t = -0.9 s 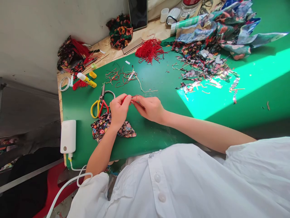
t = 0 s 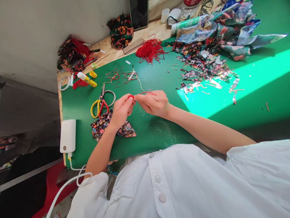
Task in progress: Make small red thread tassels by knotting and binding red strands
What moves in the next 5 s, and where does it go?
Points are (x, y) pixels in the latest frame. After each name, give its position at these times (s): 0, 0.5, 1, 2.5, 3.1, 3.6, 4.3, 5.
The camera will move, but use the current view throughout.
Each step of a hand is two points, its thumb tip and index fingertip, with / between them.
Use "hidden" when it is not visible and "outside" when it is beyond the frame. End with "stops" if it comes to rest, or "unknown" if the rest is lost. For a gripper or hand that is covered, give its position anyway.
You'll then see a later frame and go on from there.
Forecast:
small red thread tassel: (132, 97) (134, 98) (134, 97) (134, 97) (135, 99) (136, 100) (137, 99) (138, 98)
left hand: (135, 95)/(134, 105) (135, 96)/(131, 107) (135, 98)/(133, 107) (133, 97)/(135, 98) (137, 97)/(136, 105) (137, 100)/(134, 108) (139, 98)/(137, 105) (135, 98)/(137, 101)
right hand: (135, 100)/(135, 102) (133, 105)/(138, 109) (134, 95)/(138, 99) (136, 93)/(137, 98) (138, 99)/(139, 100) (139, 100)/(144, 103) (135, 95)/(141, 101) (134, 93)/(138, 103)

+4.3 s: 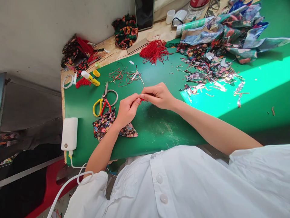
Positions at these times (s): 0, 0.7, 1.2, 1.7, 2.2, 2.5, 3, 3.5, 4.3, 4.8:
small red thread tassel: (140, 99) (141, 98) (138, 98) (139, 106) (138, 104) (139, 103) (141, 101) (141, 102) (138, 98) (139, 106)
left hand: (142, 98)/(140, 105) (139, 98)/(140, 101) (140, 99)/(139, 98) (141, 96)/(140, 109) (144, 97)/(136, 107) (145, 99)/(135, 108) (141, 97)/(138, 107) (140, 101)/(140, 106) (143, 100)/(137, 103) (142, 98)/(140, 111)
right hand: (139, 95)/(144, 101) (138, 93)/(141, 103) (139, 93)/(143, 100) (141, 102)/(147, 101) (139, 103)/(149, 103) (139, 103)/(147, 105) (139, 95)/(146, 102) (139, 96)/(145, 104) (138, 95)/(141, 102) (139, 107)/(146, 104)

